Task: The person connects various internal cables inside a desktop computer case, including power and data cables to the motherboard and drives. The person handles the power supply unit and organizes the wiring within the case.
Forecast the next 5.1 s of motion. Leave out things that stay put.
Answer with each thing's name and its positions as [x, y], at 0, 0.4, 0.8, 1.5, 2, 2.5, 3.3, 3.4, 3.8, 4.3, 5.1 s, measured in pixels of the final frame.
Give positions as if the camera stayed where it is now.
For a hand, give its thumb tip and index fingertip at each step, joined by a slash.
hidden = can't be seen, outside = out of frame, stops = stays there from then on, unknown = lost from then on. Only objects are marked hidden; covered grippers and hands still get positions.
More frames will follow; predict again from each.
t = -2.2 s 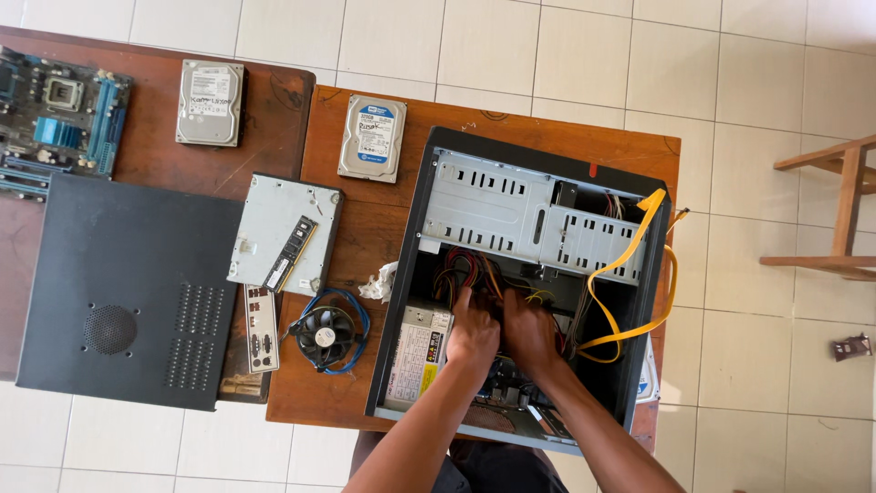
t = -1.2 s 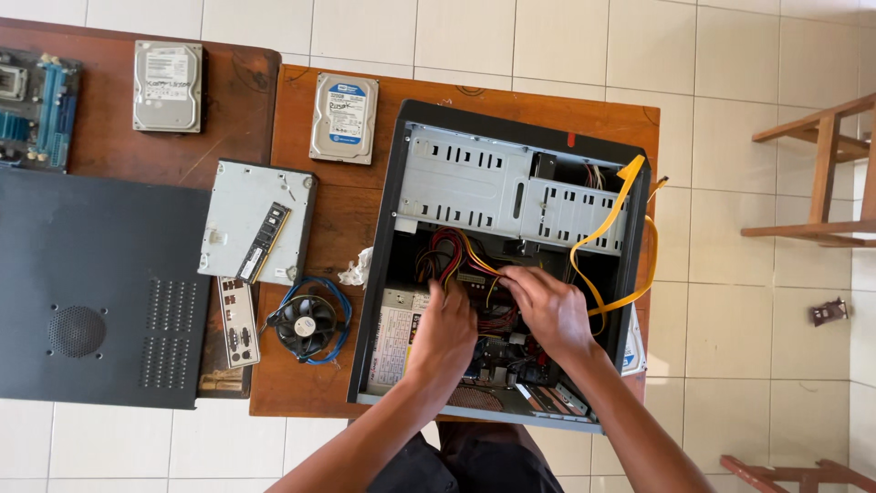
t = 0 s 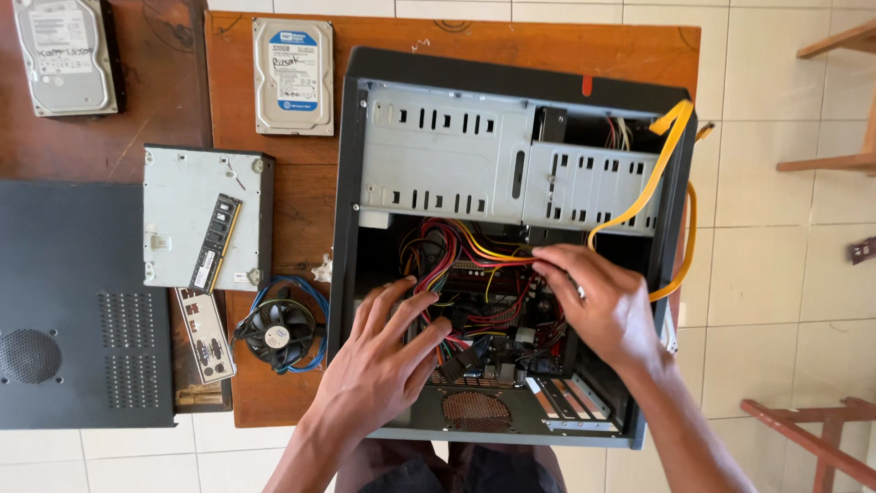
multicolored power cable bundle with black 24-pin connector: [433, 281] [438, 292] [435, 290] [436, 287] [440, 284] [441, 285] [429, 292] [423, 288] [401, 287] [387, 295] [385, 301]
red, yellow and orange power lead: [495, 257] [508, 257] [501, 256] [500, 264] [500, 261] [502, 261] [499, 268] [493, 277] [444, 279] [428, 247] [452, 217]
small wad of white tissue: [580, 292] [598, 297] [574, 296] [574, 294] [578, 291] [580, 291] [580, 292] [576, 299] hidden hidden hidden
left hand: [436, 350]/[445, 335] [440, 360]/[455, 346] [445, 341]/[446, 338] [453, 339]/[450, 336] [450, 341]/[454, 334] [452, 339]/[456, 334] [420, 352]/[448, 342] [422, 347]/[439, 335] [387, 368]/[403, 323] [368, 344]/[395, 328] [348, 352]/[386, 334]
right hand: [539, 277]/[540, 256] [555, 271]/[558, 258] [541, 267]/[545, 260] [547, 259]/[547, 256] [547, 262]/[549, 255] [544, 263]/[550, 256] [545, 262]/[544, 254] [542, 268]/[540, 258] [483, 275]/[479, 263] [463, 252]/[457, 237] [448, 228]/[446, 237]

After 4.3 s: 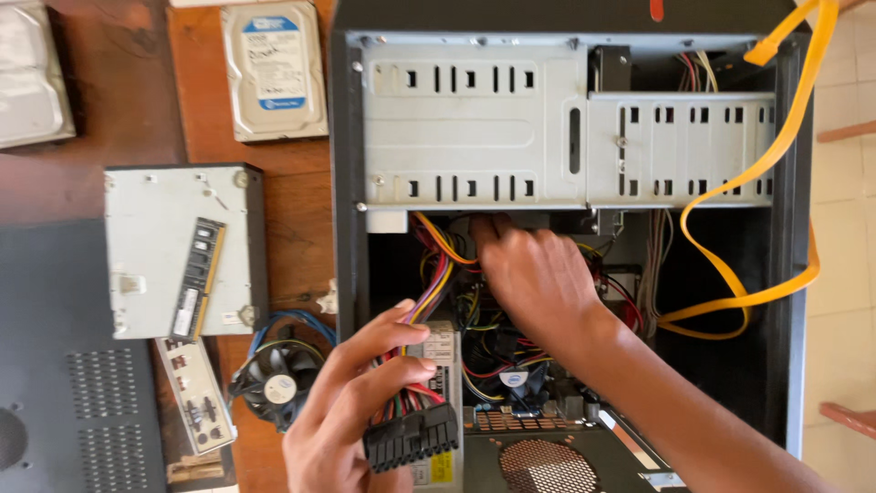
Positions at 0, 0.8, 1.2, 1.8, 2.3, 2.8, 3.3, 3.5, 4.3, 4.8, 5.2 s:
multicolored power cable bundle with black 24-pin connector: [418, 315] [413, 325] [410, 330] [496, 322] [492, 300] [483, 231] [490, 223] [468, 215] [462, 216] [456, 216] [454, 219]
red, yellow and orange power lead: [454, 253] [480, 212] [511, 258] [520, 222] stops
small wad of white tissue: hidden hidden [578, 295] [596, 317] [593, 316] [800, 439] [786, 460] [781, 462] [776, 456] [778, 460] [800, 468]
left hand: [395, 399]/[434, 366] [366, 407]/[422, 377] [376, 407]/[433, 379] [477, 332]/[515, 295] [528, 332]/[497, 291] [500, 330]/[500, 319] [512, 314]/[516, 301] [492, 276]/[512, 271] [496, 267]/[494, 284] [505, 264]/[491, 292] [497, 275]/[485, 293]
right hand: [502, 253]/[491, 234] [480, 223]/[479, 235] [537, 284]/[518, 309] [531, 333]/[508, 302] [526, 315]/[533, 279] [743, 396]/[714, 365] [745, 414]/[722, 395] [734, 411]/[717, 393] [736, 411]/[721, 390] [736, 411]/[724, 395] [748, 420]/[740, 400]

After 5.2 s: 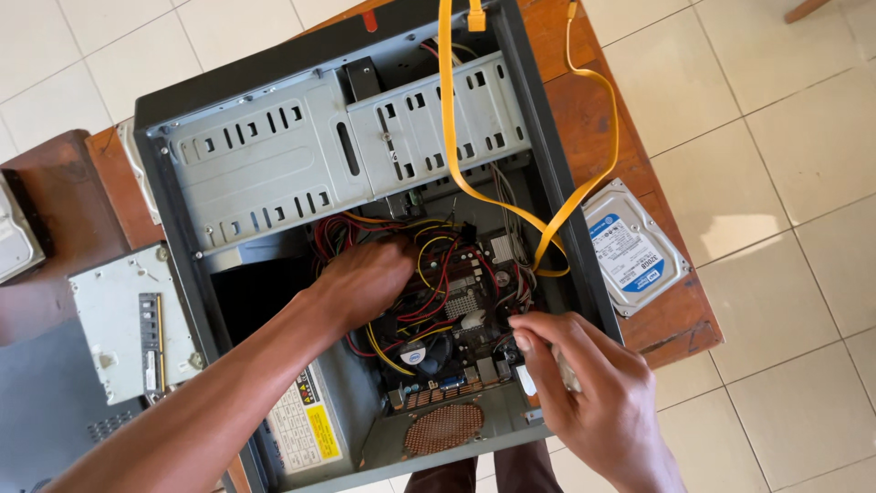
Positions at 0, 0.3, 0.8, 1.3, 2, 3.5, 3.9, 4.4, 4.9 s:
multicolored power cable bundle with black 24-pin connector: [333, 237] [329, 243] [332, 245] [332, 246] [334, 250] [333, 254] [332, 244] [362, 285] [319, 280]
small wad of white tissue: [568, 371] [579, 378] [610, 381] [617, 376] [617, 372] [609, 369] [566, 373] [406, 307] [443, 320]
left hand: [390, 272]/[384, 291] [392, 273]/[394, 278] [390, 273]/[401, 273] [389, 276]/[404, 270] [398, 279]/[384, 305] [404, 275]/[400, 300] [403, 261]/[402, 279] [386, 311]/[385, 282] [290, 348]/[302, 327]
right hand: [523, 341]/[514, 326] [529, 347]/[517, 337] [559, 351]/[540, 342] [560, 347]/[541, 338] [565, 342]/[544, 337] [559, 343]/[539, 333] [520, 352]/[507, 337] [366, 310]/[353, 273] [406, 299]/[386, 288]

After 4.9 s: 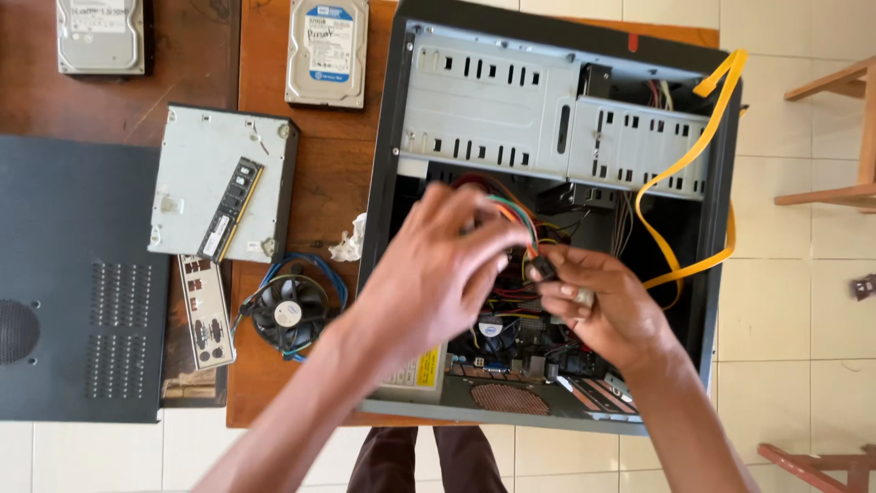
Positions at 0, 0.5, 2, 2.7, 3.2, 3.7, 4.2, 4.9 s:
multicolored power cable bundle with black 24-pin connector: [512, 214] [506, 217] [535, 209] [520, 205] [484, 209] [480, 209] stops
small wad of white tissue: [583, 297] [581, 311] [578, 265] [552, 243] hidden hidden hidden hidden
left hand: [498, 258]/[527, 244] [529, 271]/[550, 260] [505, 234]/[521, 235] [473, 266]/[486, 258] [282, 337]/[299, 312] [307, 408]/[322, 392] [331, 398]/[350, 382] [337, 398]/[357, 379]
right hand: [556, 266]/[532, 250] [556, 272]/[531, 257] [539, 266]/[535, 258] [508, 274]/[510, 262] [504, 254]/[513, 245] [526, 246]/[510, 237] [524, 248]/[509, 235] [529, 254]/[510, 248]

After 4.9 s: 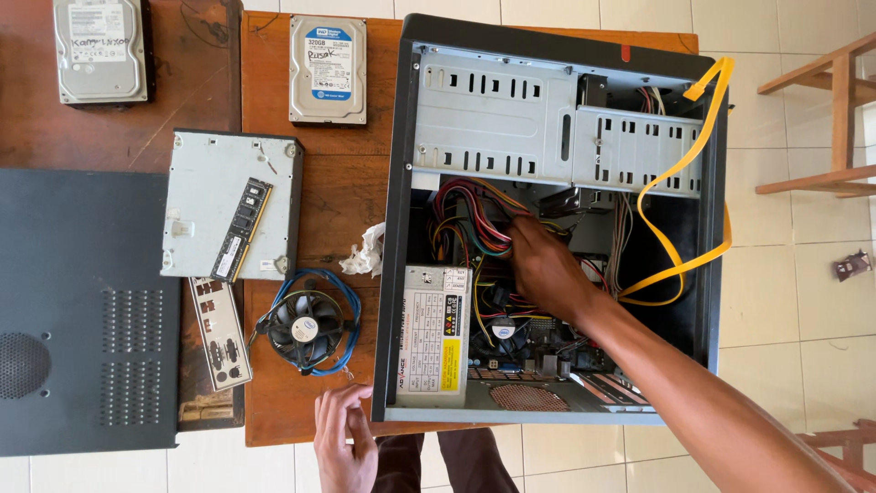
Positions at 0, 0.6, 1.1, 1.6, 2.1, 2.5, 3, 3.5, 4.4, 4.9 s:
left hand: [352, 409]/[371, 389] [353, 406]/[372, 387] [351, 407]/[366, 391] [351, 403]/[365, 388] [344, 388]/[355, 379] [355, 361]/[357, 310] [435, 306]/[393, 243] [432, 303]/[401, 248] [433, 304]/[409, 251] [429, 304]/[409, 252]
right hand: [530, 257]/[512, 252] [518, 260]/[502, 235] [517, 259]/[501, 243] [511, 259]/[502, 242] [510, 257]/[500, 243] [515, 261]/[499, 242] [530, 262]/[497, 248] [528, 261]/[500, 247] [527, 261]/[502, 248] [521, 241]/[491, 209]

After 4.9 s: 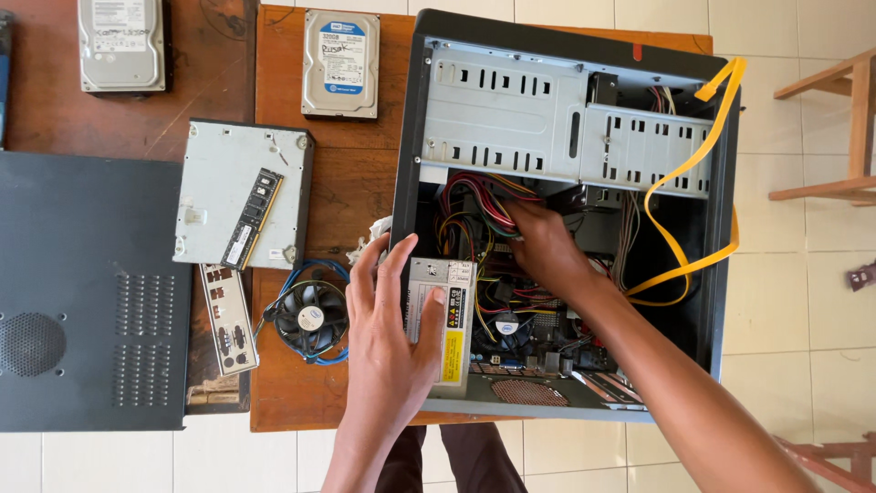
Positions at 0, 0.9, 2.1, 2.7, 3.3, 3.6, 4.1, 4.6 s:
multicolored power cable bundle with black 24-pin connector: [486, 203] [490, 202] [525, 238] [479, 221] [471, 226] stops
yellow, black and red power lead with black connector: hidden hidden hidden [545, 224] [555, 215] [560, 230] [571, 216] [551, 208]
small wad of white tissue: [531, 251] [539, 243] [596, 258] [610, 258] [623, 258] [639, 280] [671, 261] [644, 238]
left hand: [435, 294]/[417, 242] [439, 292]/[424, 243] [514, 243]/[527, 221] [477, 217]/[492, 222] [464, 228]/[463, 234] stops
right hand: [528, 237]/[498, 205] [516, 245]/[517, 230] [550, 260]/[536, 236] [591, 259]/[582, 240] [589, 244]/[590, 234] [610, 261]/[597, 257] [619, 254]/[613, 248] [589, 238]/[586, 200]

